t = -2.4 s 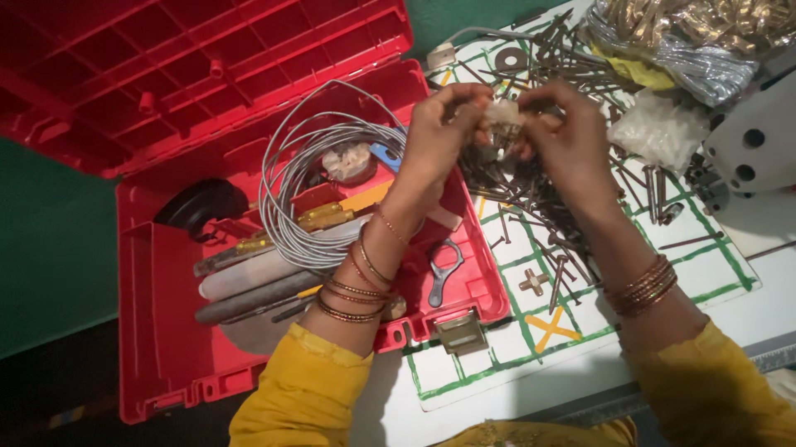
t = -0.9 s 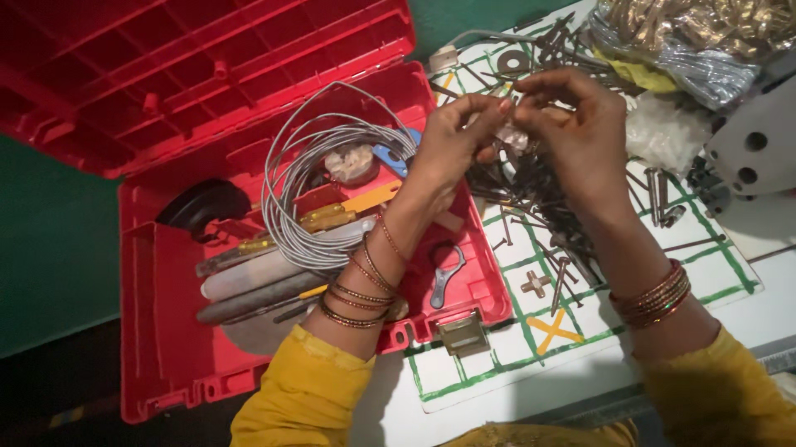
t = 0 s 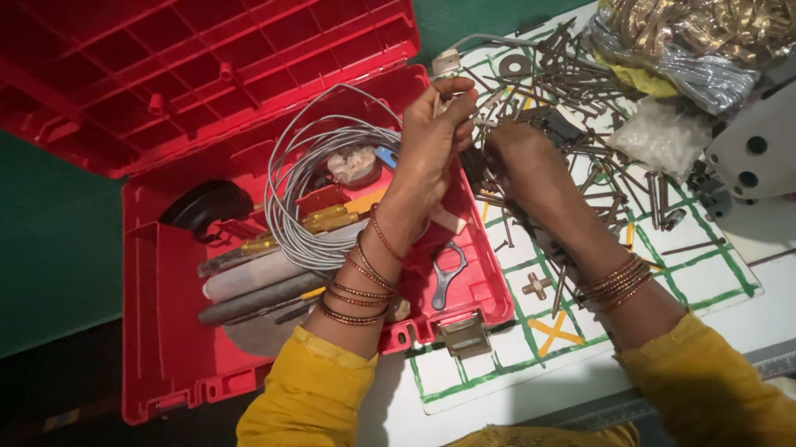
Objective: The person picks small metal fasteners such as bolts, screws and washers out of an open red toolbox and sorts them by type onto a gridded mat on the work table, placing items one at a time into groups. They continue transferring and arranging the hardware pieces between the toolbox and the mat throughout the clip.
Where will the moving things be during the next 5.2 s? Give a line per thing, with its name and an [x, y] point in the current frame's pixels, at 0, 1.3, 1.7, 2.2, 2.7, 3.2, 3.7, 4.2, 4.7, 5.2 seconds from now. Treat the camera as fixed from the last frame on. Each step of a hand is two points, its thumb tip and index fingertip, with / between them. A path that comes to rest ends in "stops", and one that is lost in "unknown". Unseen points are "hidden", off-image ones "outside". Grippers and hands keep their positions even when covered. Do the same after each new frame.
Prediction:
small clear plastic packet: [479, 124] [415, 209] [423, 227] [434, 254] [449, 290] stops
dark block with white edge: [555, 125] [555, 125] [555, 125] [555, 125] [555, 125] [555, 125] [555, 130] [554, 133] [554, 141] [487, 199]
bunch of dark nails: hidden hidden hidden hidden hidden [521, 144] [530, 162] [532, 151] [496, 116] [445, 66]
left hand: [475, 95]/[473, 86] [437, 206]/[437, 215] [463, 247]/[444, 223] [470, 251]/[448, 234] [515, 207]/[519, 184] [529, 147]/[528, 122] [552, 111]/[568, 144] [539, 127]/[544, 134] [539, 195]/[537, 183] [468, 68]/[469, 52]
right hand: [499, 161]/[493, 149] [448, 225]/[432, 180] [469, 261]/[444, 228] [473, 257]/[457, 221] [513, 226]/[504, 170] [529, 203]/[521, 183] [546, 169]/[540, 144] [559, 153]/[550, 113] [553, 158]/[557, 118] [484, 223]/[476, 179]

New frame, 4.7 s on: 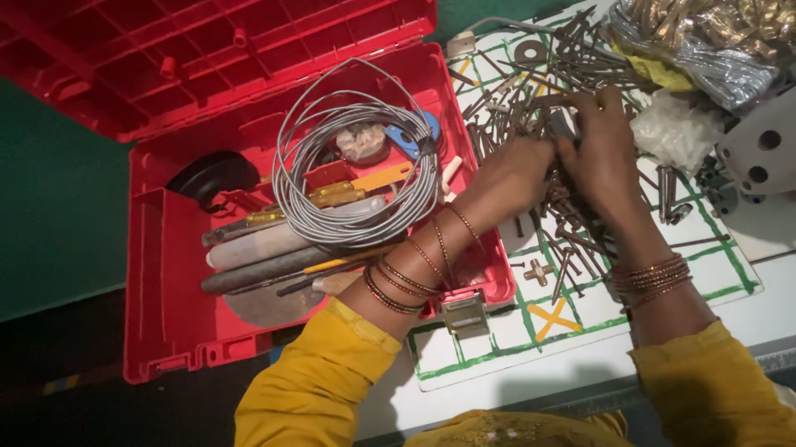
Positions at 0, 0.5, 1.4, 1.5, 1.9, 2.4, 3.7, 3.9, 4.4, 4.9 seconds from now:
dark block with white edge: [562, 124] [488, 179] [435, 254] [436, 252] [435, 240] [453, 239] stops
bunch of dark nails: [503, 95] [452, 38] hidden hidden hidden hidden [534, 136] [539, 138] [547, 121] [518, 109]
left hand: [543, 179]/[542, 167] [476, 41]/[478, 24] [417, 257]/[416, 248] [414, 262]/[415, 255] [426, 254]/[422, 238] [522, 173]/[518, 142] [546, 80]/[562, 123] [573, 101]/[570, 122] [566, 104]/[564, 129] [536, 81]/[531, 103]
right hand: [560, 142]/[567, 100] [484, 204]/[478, 158] [452, 263]/[452, 250] [454, 263]/[449, 247] [450, 250]/[441, 228] [517, 168]/[522, 120] [549, 111]/[545, 96] [569, 114]/[555, 95] [532, 201]/[541, 160] [528, 175]/[513, 148]

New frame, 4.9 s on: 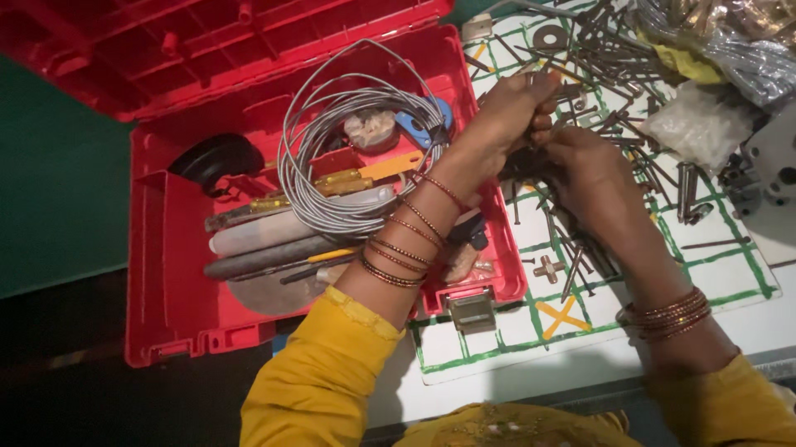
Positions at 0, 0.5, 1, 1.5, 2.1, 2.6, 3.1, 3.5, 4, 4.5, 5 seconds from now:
bunch of dark nails: [537, 99] [530, 99] [532, 101] [532, 112] [537, 116] [540, 117] [537, 120] [551, 132] [551, 128] [545, 126] [553, 132]
left hand: [557, 71]/[551, 93] [566, 90]/[561, 91] [563, 91]/[552, 80] [541, 64]/[555, 78] [540, 93]/[554, 86] [545, 92]/[558, 90] [546, 82]/[556, 87] [569, 72]/[583, 111] [566, 104]/[579, 98] [568, 104]/[572, 100] [568, 73]/[588, 112]
right hand: [545, 168]/[531, 140] [547, 168]/[541, 146] [543, 172]/[542, 152] [610, 111]/[620, 84] [573, 154]/[590, 115] [557, 213]/[551, 176] [573, 150]/[568, 122] [562, 115]/[570, 72] [560, 223]/[562, 158] [565, 189]/[556, 176] [562, 117]/[566, 93]

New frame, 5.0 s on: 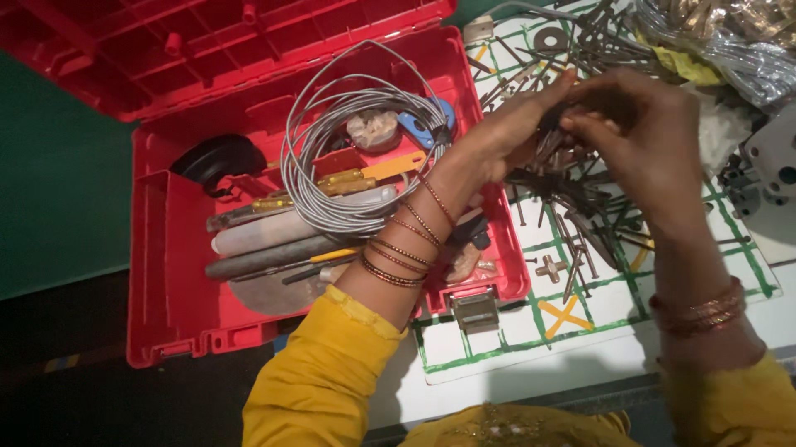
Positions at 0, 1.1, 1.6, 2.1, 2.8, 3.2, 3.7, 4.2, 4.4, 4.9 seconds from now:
bunch of dark nails: [553, 130] [554, 141] [461, 139] [192, 196] [135, 233] [121, 215] hidden hidden hidden hidden
left hand: [568, 71]/[588, 110] [562, 120]/[579, 119] [471, 119]/[476, 126] [206, 194]/[219, 182] [145, 238]/[137, 233] [138, 218]/[135, 208] [361, 128]/[363, 107] [511, 62]/[509, 21] [477, 13]/outside [442, 42]/[441, 18]
right hand: [563, 115]/[567, 90] [525, 180]/[525, 82] [443, 178]/[421, 78] [201, 214]/[142, 170] [187, 237]/[124, 224] [198, 225]/[145, 207] [452, 136]/[422, 69] [532, 193]/[522, 115] [501, 199]/[493, 116] [479, 167]/[463, 108]

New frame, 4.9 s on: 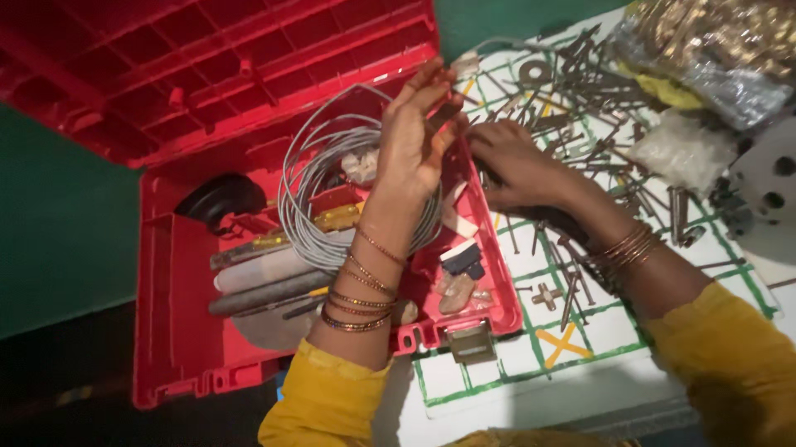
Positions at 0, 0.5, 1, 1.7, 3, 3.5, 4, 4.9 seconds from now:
bunch of long nails: hidden hidden hidden hidden [556, 164] [551, 148] [556, 144] [541, 157]
left hand: [439, 90]/[438, 67] [439, 92]/[436, 72] [451, 100]/[450, 81] [501, 122]/[508, 107] [569, 192]/[555, 138] [568, 173]/[556, 151] [579, 157]/[560, 186] [550, 131]/[564, 152]
right hand: [480, 203]/[462, 147] [474, 196]/[465, 155] [525, 216]/[518, 189] [521, 213]/[512, 198] [566, 151]/[554, 135] [557, 121]/[562, 107] [576, 109]/[573, 102] [561, 160]/[573, 120]

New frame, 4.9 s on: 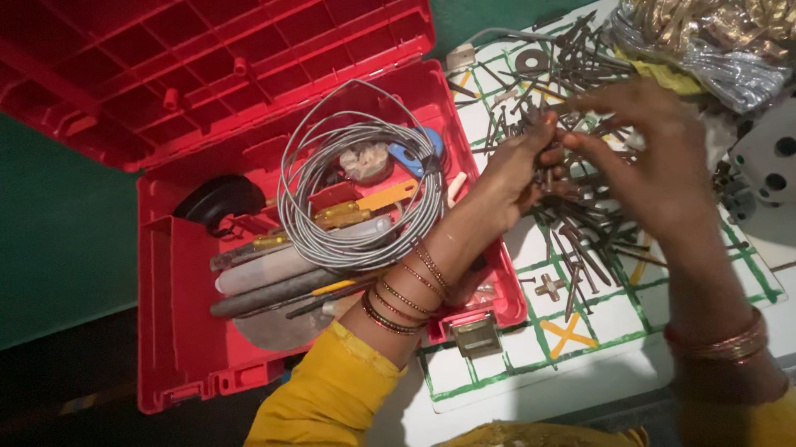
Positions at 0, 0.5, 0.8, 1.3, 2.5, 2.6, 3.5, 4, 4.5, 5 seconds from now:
bunch of long nails: [544, 143] [574, 147] [554, 132] [531, 126] [533, 146] [534, 147] [532, 145] [530, 148] [546, 158] [546, 155]
left hand: [553, 116]/[567, 137] [601, 159]/[594, 169] [577, 133]/[575, 142] [547, 117]/[542, 134] [528, 110]/[553, 119] [535, 114]/[550, 126] [540, 127]/[543, 128] [539, 125]/[542, 128] [534, 113]/[573, 133] [532, 119]/[557, 136]
right hand: [568, 145]/[579, 103] [580, 107]/[552, 112] [587, 118]/[565, 111] [541, 194]/[531, 169] [548, 142]/[554, 93] [564, 140]/[571, 94] [549, 212]/[539, 190] [594, 152]/[593, 128] [555, 132]/[549, 107] [585, 96]/[596, 67]

